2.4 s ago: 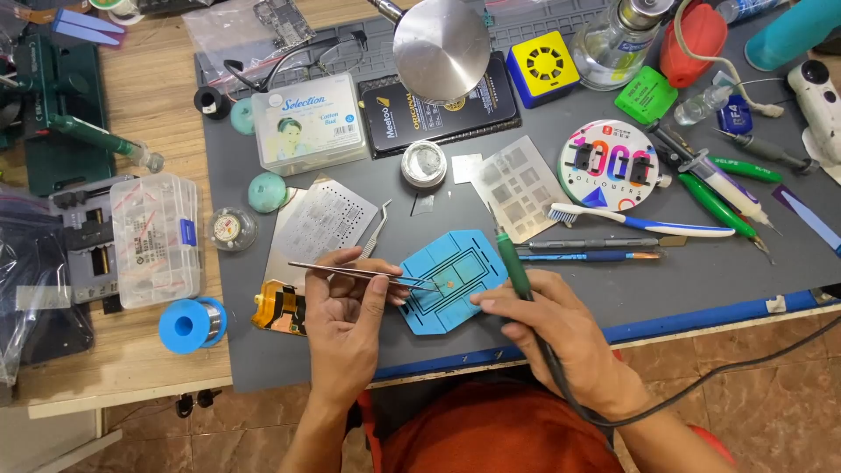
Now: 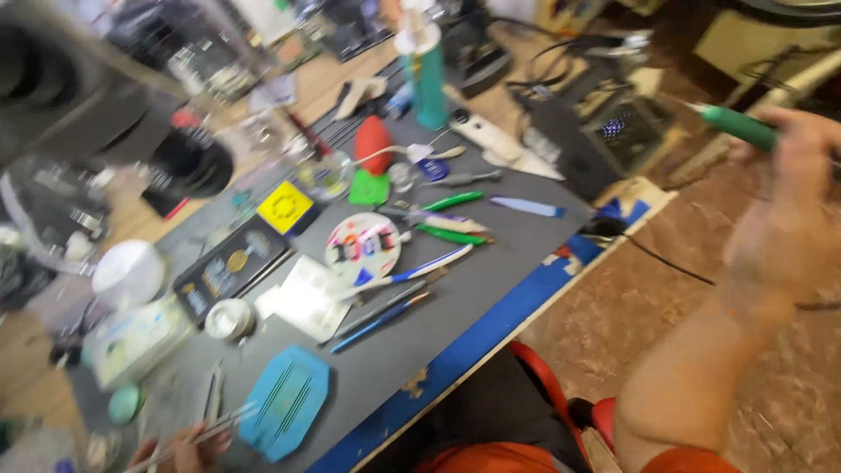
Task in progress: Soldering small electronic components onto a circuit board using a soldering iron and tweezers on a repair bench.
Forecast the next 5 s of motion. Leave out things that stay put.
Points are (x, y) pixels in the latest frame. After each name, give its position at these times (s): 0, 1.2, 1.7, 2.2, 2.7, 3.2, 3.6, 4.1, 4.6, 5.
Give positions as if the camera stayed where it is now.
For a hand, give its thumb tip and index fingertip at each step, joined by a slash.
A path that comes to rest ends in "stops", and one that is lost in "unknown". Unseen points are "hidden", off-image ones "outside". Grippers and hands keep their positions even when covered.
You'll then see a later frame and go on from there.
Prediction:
green-handled soldering iron: (778, 141) (297, 407) (298, 406) (292, 399) (296, 397) (297, 400) (300, 402) (302, 405) (298, 402) (306, 392)
long metal tweezers: (195, 440) (188, 458) (192, 456) (191, 456) (193, 455) (191, 460) (192, 459) (198, 457) (190, 458) (195, 438)
blue octagonal chip holder pad: (285, 402) (305, 401) (304, 401) (295, 404) (293, 405) (289, 406) (291, 406) (294, 404) (285, 407) (281, 408)
left hand: (178, 435)/(152, 448) (213, 452)/(185, 440) (215, 451)/(190, 436) (213, 451)/(188, 437) (217, 451)/(192, 438) (216, 455)/(189, 444) (217, 455)/(190, 444) (223, 454)/(196, 442) (214, 455)/(189, 440) (206, 439)/(187, 406)
right hand: (786, 139)/(764, 114) (295, 408)/(265, 420) (297, 410)/(266, 420) (289, 407)/(265, 415) (291, 407)/(269, 412) (290, 410)/(270, 415) (296, 409)/(271, 418) (301, 413)/(269, 422) (294, 404)/(268, 412) (298, 397)/(278, 402)

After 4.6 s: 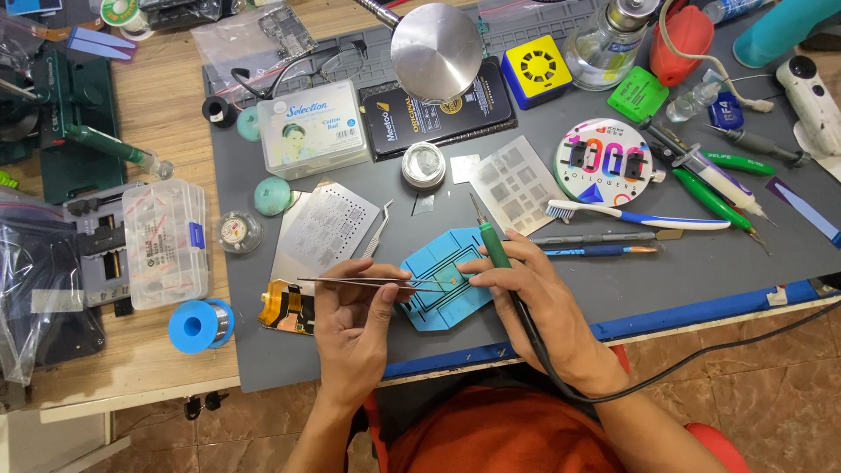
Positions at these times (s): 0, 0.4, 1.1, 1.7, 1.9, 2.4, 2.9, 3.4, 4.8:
green-handled soldering iron: (510, 288) (522, 282) (520, 281) (525, 280) (541, 289) (569, 296) (567, 298) (565, 299) (551, 296)
long metal tweezers: (368, 281) (366, 263) (376, 254) stops
left hand: (391, 291)/(373, 263) (382, 270)/(363, 226) (387, 259)/(371, 219) (389, 262)/(375, 225) stops
right hand: (494, 286)/(476, 281) (505, 282)/(488, 276) (500, 281)/(481, 278) (511, 279)/(489, 254) (527, 290)/(514, 246) (544, 294)/(535, 275) (538, 295)/(529, 276) (537, 297)/(528, 278) (523, 292)/(515, 277)

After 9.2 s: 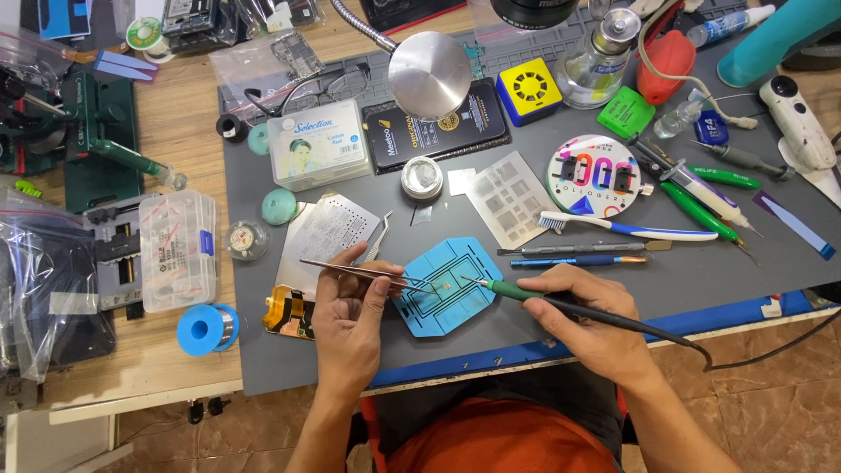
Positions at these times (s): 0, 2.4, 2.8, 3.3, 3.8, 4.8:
green-handled soldering iron: (555, 304) outside (723, 302) (571, 305) (567, 304) (548, 314)
left hand: (383, 281)/(367, 247) (385, 237)/(348, 211) (378, 284)/(354, 254) (386, 286)/(367, 248) stops
right hand: (529, 304)/(521, 284) outside (689, 306)/(684, 285) (544, 305)/(538, 292) (541, 307)/(533, 293) (520, 314)/(514, 295)

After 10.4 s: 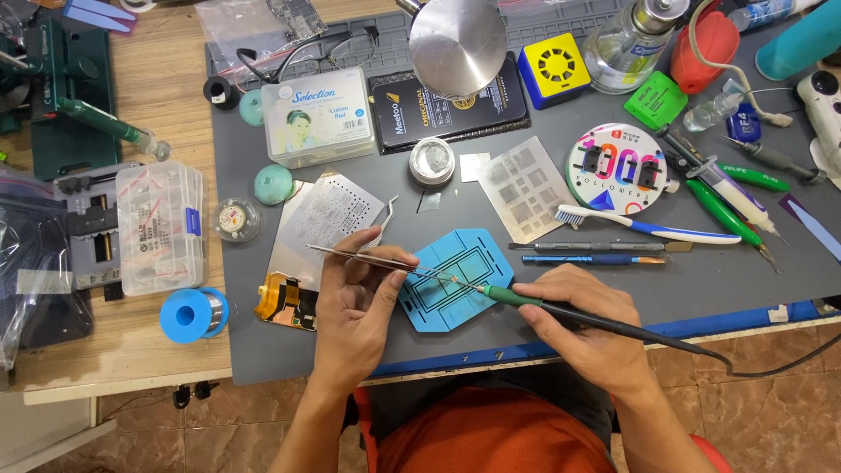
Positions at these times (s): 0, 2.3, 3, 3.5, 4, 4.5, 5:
green-handled soldering iron: (552, 307) outside hidden hidden hidden hidden hidden
long metal tweezers: (372, 259) hidden (473, 391) (547, 340) (534, 333) (540, 333) (640, 350)
right hand: (522, 308)/(518, 288) outside (603, 357)/(618, 321) (501, 330)/(503, 309) (490, 322)/(495, 308) (499, 321)/(502, 308) (610, 331)/(582, 307)

